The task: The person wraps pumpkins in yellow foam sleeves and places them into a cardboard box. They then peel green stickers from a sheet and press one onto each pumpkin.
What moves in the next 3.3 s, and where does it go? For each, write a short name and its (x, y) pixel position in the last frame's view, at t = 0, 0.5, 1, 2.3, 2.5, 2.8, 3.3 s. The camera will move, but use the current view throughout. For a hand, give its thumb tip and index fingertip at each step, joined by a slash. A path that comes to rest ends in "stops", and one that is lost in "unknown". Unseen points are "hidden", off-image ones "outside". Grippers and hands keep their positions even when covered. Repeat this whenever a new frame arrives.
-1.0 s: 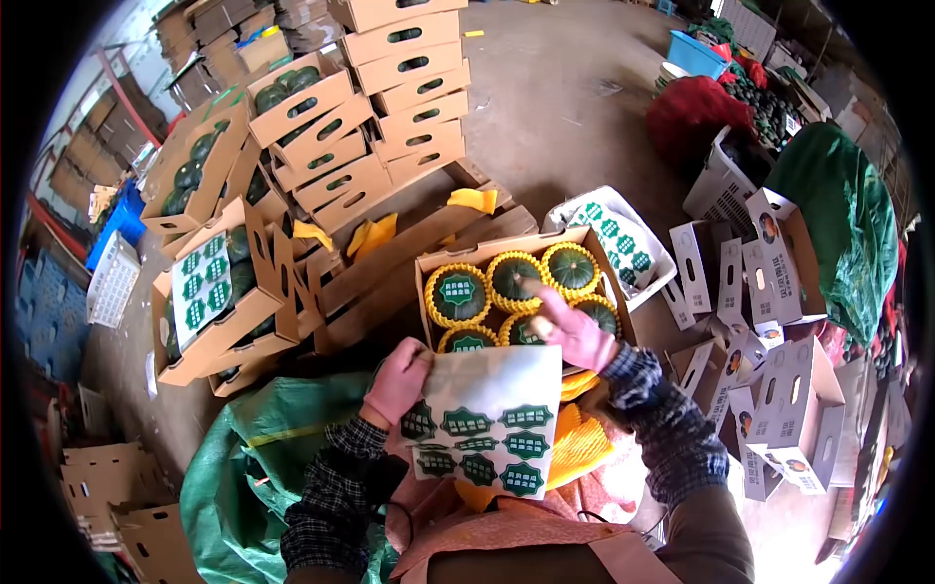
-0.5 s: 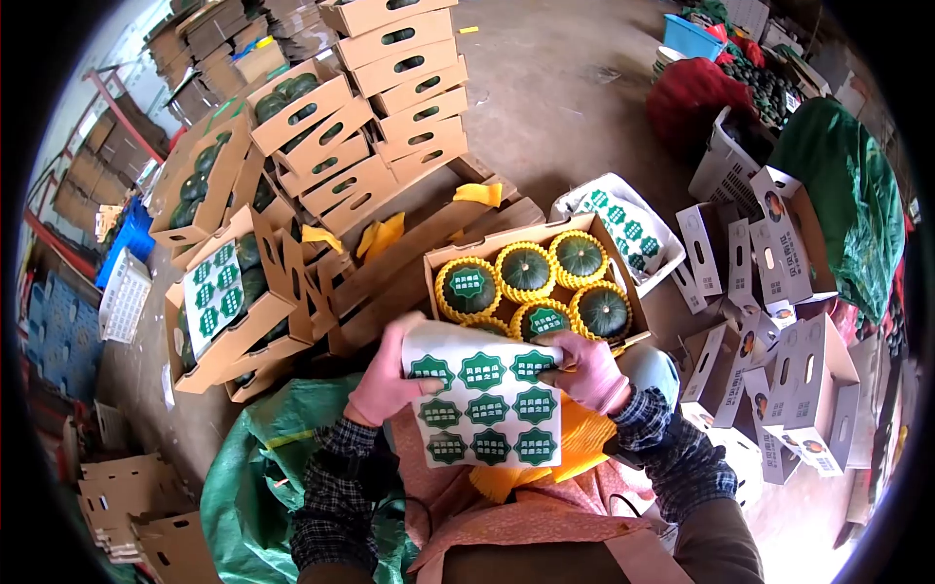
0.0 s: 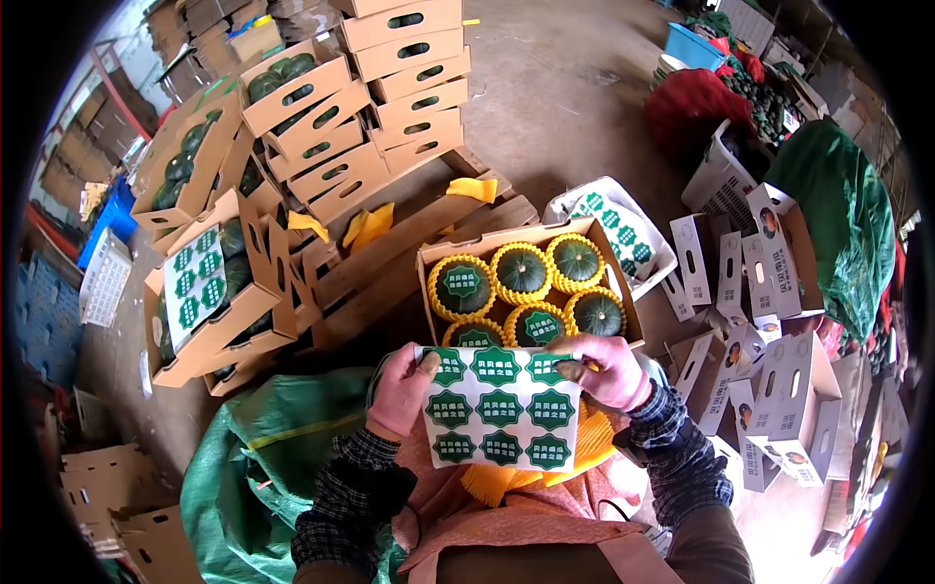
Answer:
white sheet of green stickers: (500, 407) (482, 414) (480, 417) (511, 431) (511, 432) (517, 441) (515, 420)
green sticker: (549, 368) (522, 270) stops
green sticker: (495, 366) (482, 371) (485, 374) (604, 317) stops
green sticker: (446, 366) (440, 369) (442, 372) (471, 381) (473, 384) (483, 388) (585, 258)
left hand: (438, 358)/(436, 363) (429, 357)/(424, 363) (433, 359)/(426, 366) (464, 369)/(455, 377) (466, 372)/(459, 378) (476, 373)/(471, 376) (447, 359)/(455, 370)
right hand: (559, 365)/(550, 345) (526, 256)/(535, 236) (530, 256)/(555, 223) (599, 311)/(606, 279) (614, 328)/(623, 307) (495, 385)/(491, 361) (592, 250)/(596, 225)

